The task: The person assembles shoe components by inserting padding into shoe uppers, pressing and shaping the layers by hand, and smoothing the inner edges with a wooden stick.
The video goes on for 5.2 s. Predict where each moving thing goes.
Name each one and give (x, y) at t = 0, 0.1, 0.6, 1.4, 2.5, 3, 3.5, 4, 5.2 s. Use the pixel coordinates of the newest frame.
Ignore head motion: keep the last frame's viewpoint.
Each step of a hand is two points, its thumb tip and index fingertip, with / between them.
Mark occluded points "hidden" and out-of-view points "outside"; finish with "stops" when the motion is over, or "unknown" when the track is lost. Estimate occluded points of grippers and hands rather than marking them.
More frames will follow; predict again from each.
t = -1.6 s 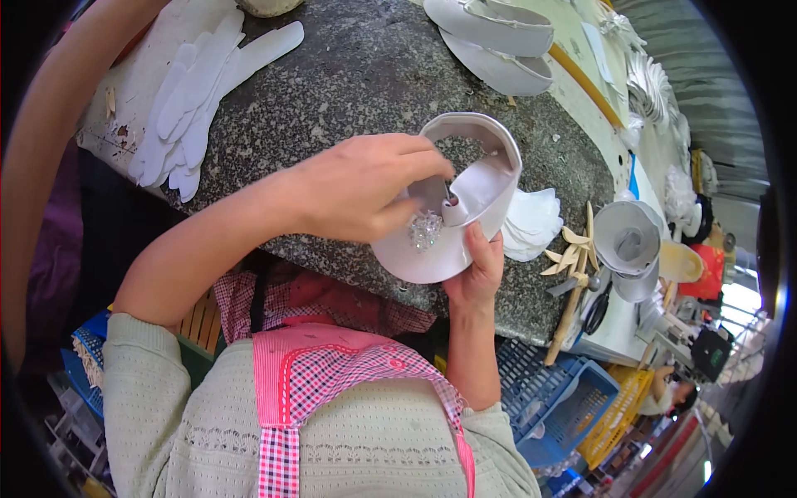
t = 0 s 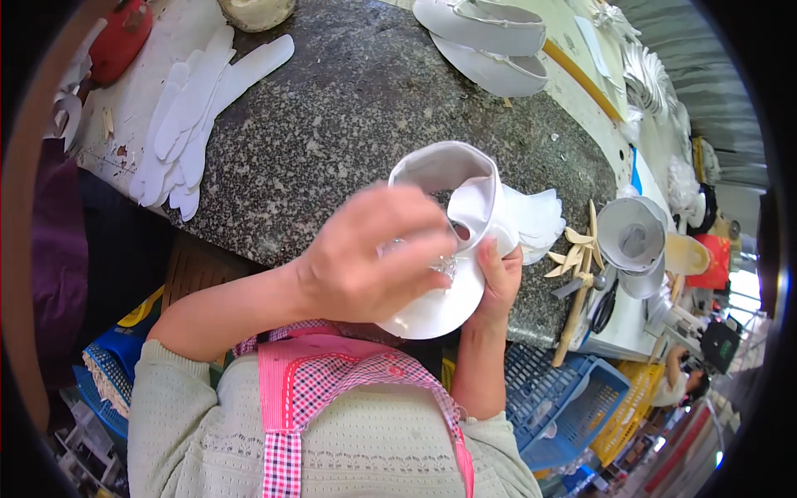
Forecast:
white shoe upper with rhinestone ornament: (455, 243) (451, 232) (453, 213) (452, 218) (413, 243) (436, 223) (420, 306) (438, 273) (502, 220)
left hand: (437, 282)/(445, 251) (426, 247)/(423, 221) (429, 276)/(432, 232) (428, 261)/(427, 241) (438, 212)/(443, 200) (419, 258)/(422, 233) (419, 309)/(411, 280) (442, 280)/(426, 259) (484, 252)/(512, 210)
right hand: (488, 240)/(486, 205) (488, 238)/(484, 205) (473, 233)/(479, 201) (462, 228)/(477, 199) (453, 254)/(448, 198) (485, 267)/(482, 233) (458, 334)/(478, 298) (460, 284)/(463, 273) (583, 205)/(576, 205)

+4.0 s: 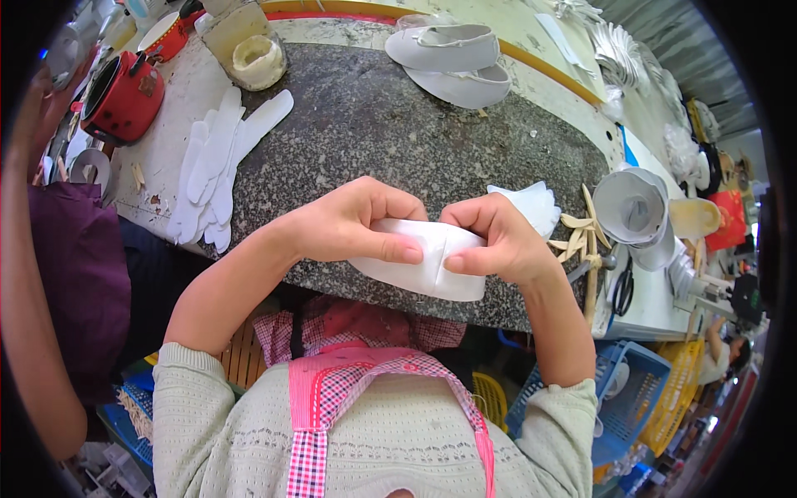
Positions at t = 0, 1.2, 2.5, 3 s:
white shoe upper with rhinestone ornament: (426, 259) (474, 208) (417, 193) (408, 187)
left hand: (425, 260)/(418, 251) (447, 226)/(474, 195) (343, 244)/(362, 214) (357, 249)/(369, 217)
right hand: (445, 265)/(450, 258) (555, 184)/(549, 186) (421, 250)/(408, 221) (400, 250)/(397, 216)

